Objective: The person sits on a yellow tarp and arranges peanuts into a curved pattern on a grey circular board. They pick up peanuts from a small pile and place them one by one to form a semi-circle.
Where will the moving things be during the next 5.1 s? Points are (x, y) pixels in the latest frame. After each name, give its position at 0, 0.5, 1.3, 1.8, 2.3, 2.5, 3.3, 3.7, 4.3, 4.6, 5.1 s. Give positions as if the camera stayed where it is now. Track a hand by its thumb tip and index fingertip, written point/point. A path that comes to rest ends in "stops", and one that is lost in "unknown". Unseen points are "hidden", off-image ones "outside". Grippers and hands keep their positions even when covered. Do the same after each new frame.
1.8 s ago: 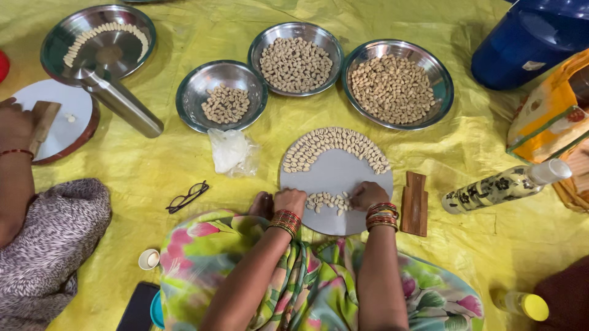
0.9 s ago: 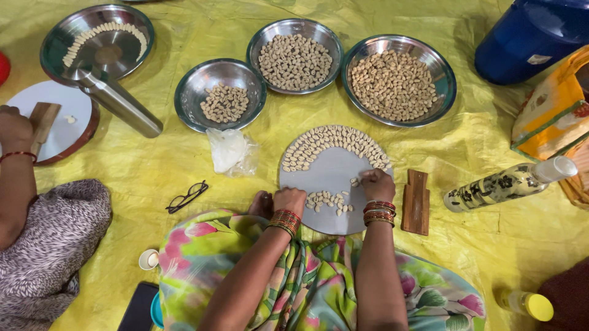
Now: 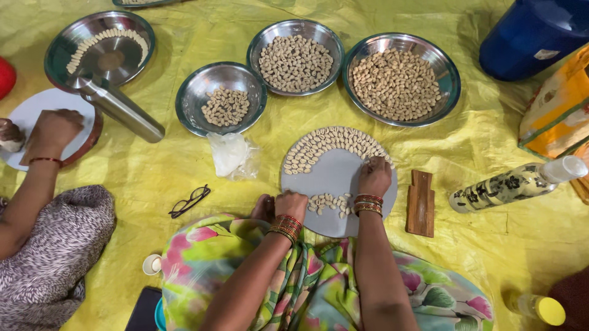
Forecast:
pale peanut: hidden hidden (345, 197) (352, 186) (372, 171) (373, 169) hidden hidden hidden hidden hidden
pale peanut: hidden hidden hidden hidden hidden hidden (352, 211) (352, 208) (374, 173) (373, 172) hidden
right hand: (367, 165)/(375, 159) (366, 163)/(375, 157) (347, 198)/(346, 192) (352, 190)/(354, 183) (368, 175)/(372, 174) (370, 172)/(375, 172) (362, 197)/(369, 191) (356, 207)/(356, 202) (373, 175)/(380, 173) (372, 174)/(380, 174) (357, 207)/(359, 199)

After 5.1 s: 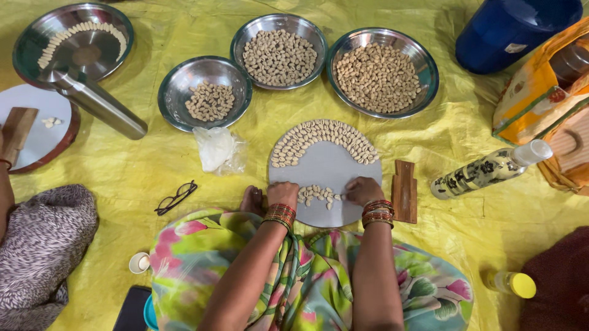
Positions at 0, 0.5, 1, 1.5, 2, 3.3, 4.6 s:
pale peanut: (338, 197) (351, 183) (357, 172) (361, 168) (362, 168) (360, 166) hidden
right hand: (345, 197)/(347, 190) (353, 184)/(355, 182) (355, 176)/(362, 174) (365, 169)/(365, 167) (366, 169)/(367, 168) (364, 169)/(365, 169) (357, 168)/(366, 163)

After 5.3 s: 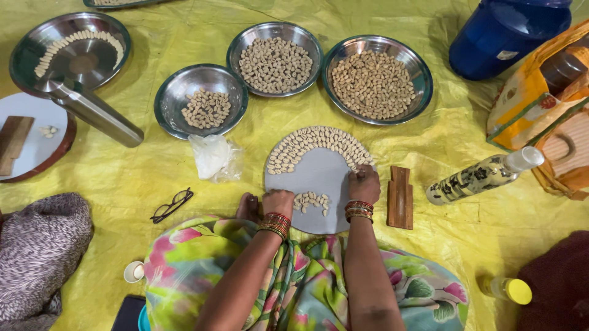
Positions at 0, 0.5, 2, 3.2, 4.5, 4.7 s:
right hand: (352, 174)/(359, 169) (349, 170)/(363, 164) (351, 187)/(355, 185) (301, 178)/(298, 167) (312, 176)/(311, 168) (304, 176)/(305, 166)

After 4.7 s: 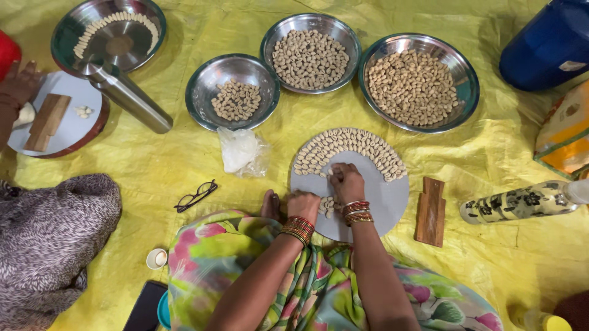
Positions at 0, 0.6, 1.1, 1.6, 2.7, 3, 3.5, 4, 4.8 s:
pale peanut: hidden hidden hidden hidden hidden (346, 191) (335, 168) stops
left hand: (311, 203)/(312, 206) (310, 203)/(312, 206) (310, 203)/(311, 206) (310, 202)/(311, 206) (314, 193)/(314, 182) (316, 192)/(315, 180) (315, 195)/(313, 185) (315, 196)/(314, 185) (315, 197)/(313, 194)
right hand: (332, 177)/(333, 167) (332, 173)/(332, 166) (329, 176)/(329, 166) (331, 175)/(332, 167) (347, 200)/(347, 196) (348, 194)/(349, 189) (337, 172)/(337, 164) (337, 167)/(338, 162) (333, 169)/(330, 162)

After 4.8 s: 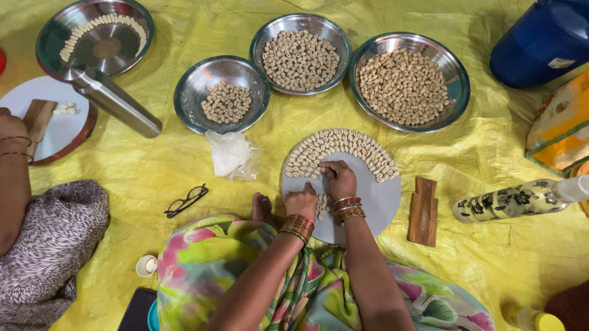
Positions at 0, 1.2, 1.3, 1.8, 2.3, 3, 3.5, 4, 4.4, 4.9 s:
pale peanut: hidden hidden hidden hidden (334, 193) (329, 161) hidden hidden hidden hidden
pale peanut: hidden hidden hidden hidden hidden hidden hidden (332, 184) (334, 162) (331, 161)
left hand: (308, 198)/(306, 195) (307, 198)/(306, 198) (306, 201)/(307, 204) (306, 201)/(306, 203) (306, 196)/(306, 197) (306, 198)/(302, 188) (304, 196)/(302, 190) (305, 196)/(303, 192) (309, 203)/(310, 207) (306, 198)/(303, 190)
right hand: (325, 170)/(322, 164) (333, 172)/(334, 160) (330, 170)/(331, 157) (333, 169)/(334, 153) (339, 196)/(336, 188) (331, 167)/(332, 154) (334, 188)/(336, 181) (336, 188)/(336, 183) (338, 166)/(338, 160) (333, 164)/(333, 157)

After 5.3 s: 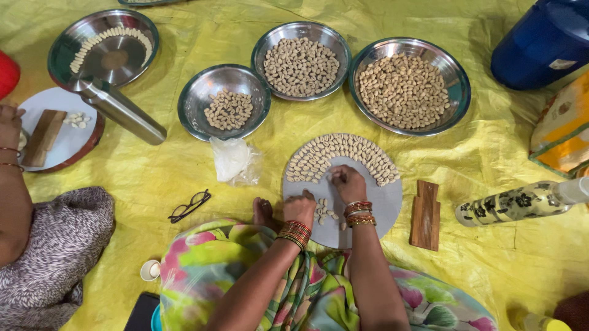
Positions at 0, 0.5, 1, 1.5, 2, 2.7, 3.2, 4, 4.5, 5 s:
pale peanut: hidden (327, 196) (338, 165) (336, 163) hidden hidden hidden hidden hidden hidden
pale peanut: hidden hidden hidden hidden hidden (322, 199) (342, 171) (339, 161) stops
left hand: (305, 206)/(304, 207) (305, 196)/(302, 197) (306, 206)/(306, 208) (305, 201)/(302, 192) (304, 198)/(301, 193) (304, 197)/(303, 198) (304, 197)/(303, 192) stops
right hand: (333, 178)/(331, 170) (329, 197)/(331, 192) (340, 169)/(341, 162) (338, 166)/(337, 159) (330, 195)/(328, 192) (323, 204)/(322, 199) (345, 174)/(345, 164) (341, 167)/(340, 157) stops

